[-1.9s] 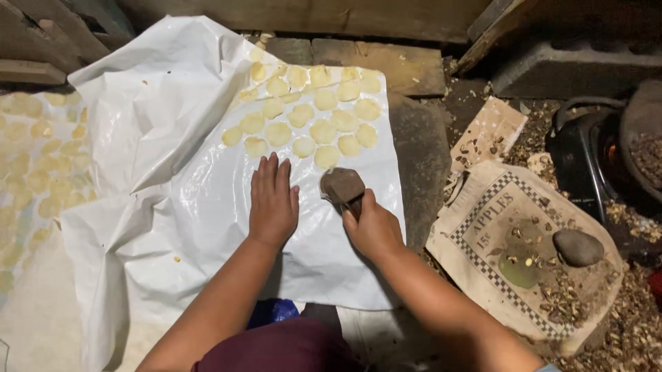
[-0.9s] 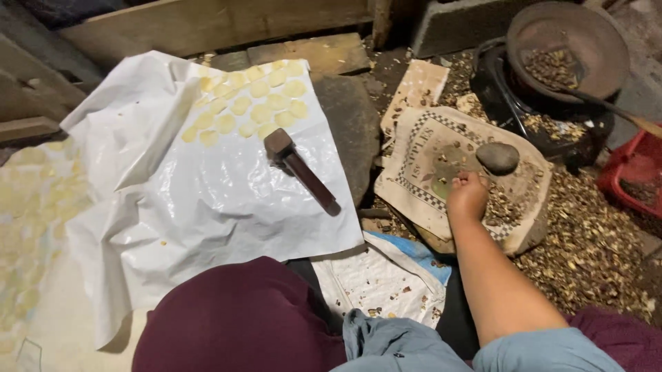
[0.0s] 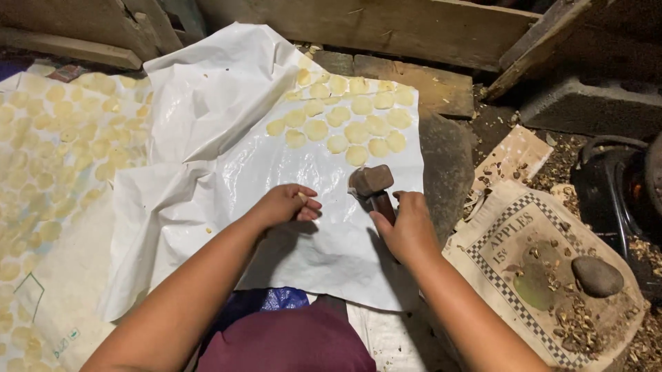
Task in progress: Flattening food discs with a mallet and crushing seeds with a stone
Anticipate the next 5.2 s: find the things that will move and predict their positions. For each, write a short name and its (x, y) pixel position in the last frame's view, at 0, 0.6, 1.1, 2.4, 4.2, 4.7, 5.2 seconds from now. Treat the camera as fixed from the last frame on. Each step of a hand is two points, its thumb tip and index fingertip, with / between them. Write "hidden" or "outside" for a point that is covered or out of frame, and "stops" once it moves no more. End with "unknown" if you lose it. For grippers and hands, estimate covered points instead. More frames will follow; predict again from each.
wooden-handled mallet: (375, 190) (374, 193) (340, 119) (370, 185) stops
single pale kernel: (303, 196) (321, 145) hidden hidden hidden hidden hidden
left hand: (305, 199)/(314, 195) (321, 150)/(320, 145) (321, 166)/(309, 147) (324, 185)/(311, 165) unknown
right hand: (377, 212)/(395, 202) (369, 209)/(387, 208) (340, 137)/(356, 135) (476, 228)/(486, 211) outside outside outside

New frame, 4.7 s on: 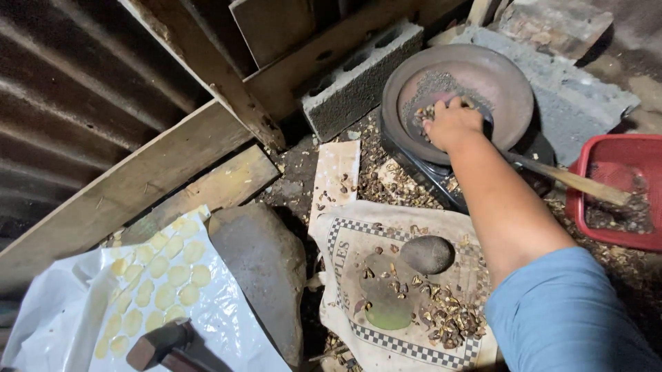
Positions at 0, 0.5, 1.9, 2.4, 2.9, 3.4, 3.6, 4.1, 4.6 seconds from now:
round grey stone: (427, 254) (427, 254) (444, 272) (429, 277) (423, 280) (412, 270) (409, 271) (414, 267) (408, 265)
right hand: (424, 121)/(444, 110) (427, 130)/(434, 124) (437, 289)/(437, 258) (418, 297)/(421, 267) (419, 309)/(414, 282) (405, 289)/(407, 261) (402, 295)/(397, 270) (412, 284)/(412, 256) (405, 288)/(401, 260)

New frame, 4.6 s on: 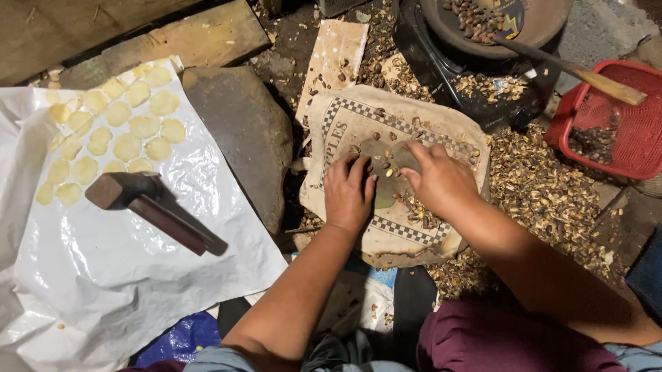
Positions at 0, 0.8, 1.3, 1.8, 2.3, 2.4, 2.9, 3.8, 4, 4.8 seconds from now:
round grey stone: (407, 157) (393, 163) (386, 156) (394, 167) (388, 156) (385, 155) (398, 157) (427, 204) (441, 209) (421, 204)
left hand: (375, 179)/(368, 161) (376, 175)/(371, 170) (366, 176)/(365, 163) (372, 172)/(367, 167) (384, 193)/(355, 158) (384, 193)/(355, 157) (392, 200)/(354, 157) (405, 222)/(359, 174) (402, 220)/(359, 172) (356, 182)/(348, 172)
right hand: (407, 171)/(408, 145) (394, 173)/(389, 147) (389, 170)/(389, 144) (390, 180)/(386, 155) (384, 167)/(382, 143) (384, 164)/(383, 142) (386, 166)/(385, 140) (411, 193)/(417, 170) (417, 192)/(427, 165) (398, 206)/(389, 191)

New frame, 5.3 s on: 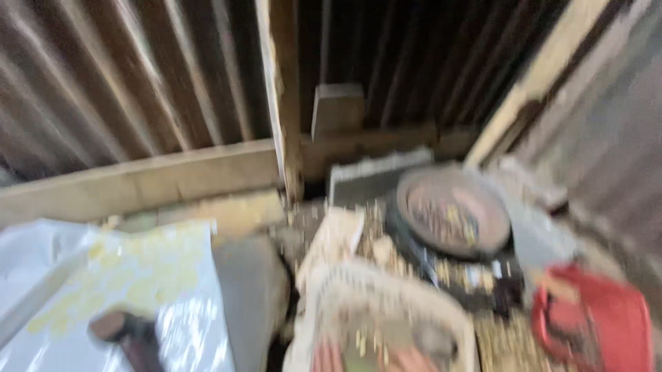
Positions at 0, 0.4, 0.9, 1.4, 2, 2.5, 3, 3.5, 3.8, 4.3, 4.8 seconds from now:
handful of pale shelled kernels: (370, 344) (370, 344) (370, 344) (370, 344) (370, 344) (370, 344) (367, 337) (381, 345) (381, 346) (382, 346) outside
left hand: (371, 366)/(337, 326) outside/(337, 331) outside/(339, 329) outside/(339, 328) outside/(339, 327) outside/(336, 328) (342, 337)/(342, 317) (350, 333)/(353, 318) (355, 329)/(359, 327) (366, 328)/(371, 343) (375, 345)/(390, 343)

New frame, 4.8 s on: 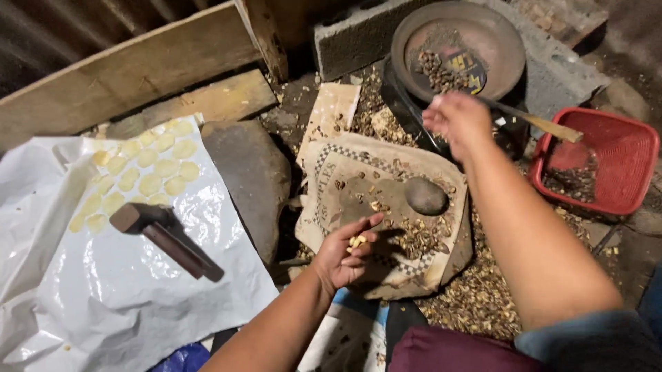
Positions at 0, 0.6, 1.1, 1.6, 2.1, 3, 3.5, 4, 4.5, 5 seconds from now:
wooden-handled mallet: (154, 230) (154, 230) (154, 230) (126, 214) (191, 167) (183, 171) (164, 148) (184, 166) (156, 166) (166, 189)
round grey stone: (425, 195) (411, 196) (418, 193) (424, 190) stops
handful of pale shelled kernels: (357, 242) (303, 240) (52, 290) (69, 243) (169, 193) hidden hidden hidden hidden hidden
left hand: (362, 221)/(376, 219) (315, 219)/(320, 228) (56, 260)/(90, 249) (75, 224)/(90, 229) (189, 193)/(193, 189) (144, 208)/(143, 201) (192, 188)/(182, 176) (140, 227)/(132, 216) (167, 210)/(167, 199) (125, 213)/(123, 208)
right hand: (438, 99)/(435, 106) (391, 211)/(386, 198) (237, 265)/(245, 247) (124, 231)/(151, 214) (186, 185)/(215, 178) (180, 185)/(209, 173) (168, 170)/(194, 172) (184, 186)/(215, 175) (159, 183)/(189, 179) (174, 207)/(201, 194)

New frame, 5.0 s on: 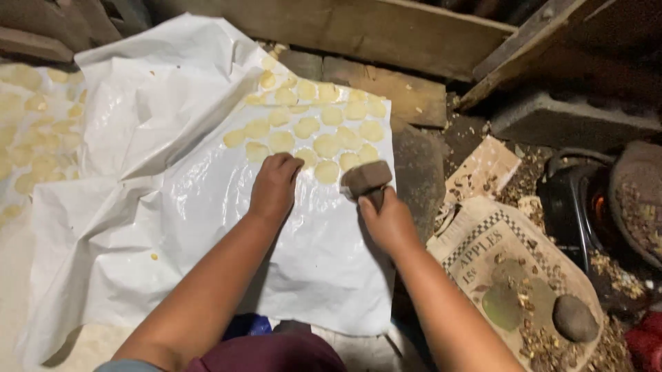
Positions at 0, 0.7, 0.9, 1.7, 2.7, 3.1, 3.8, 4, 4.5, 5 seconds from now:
wooden-handled mallet: (369, 183) (361, 196) (374, 166) (368, 208) (383, 208) stops
left hand: (298, 172)/(299, 165) (313, 187)/(304, 161) (298, 194)/(273, 159) (297, 198)/(269, 162) outside/(581, 338) outside outside/(574, 340) outside/(577, 342) outside/(573, 343) (526, 276)/(519, 248)
right hand: (361, 202)/(382, 199) (357, 208)/(380, 201) (368, 186)/(382, 190) (381, 244)/(393, 224) outside outside outside outside (637, 308)/(626, 303) (618, 337)/(614, 344)

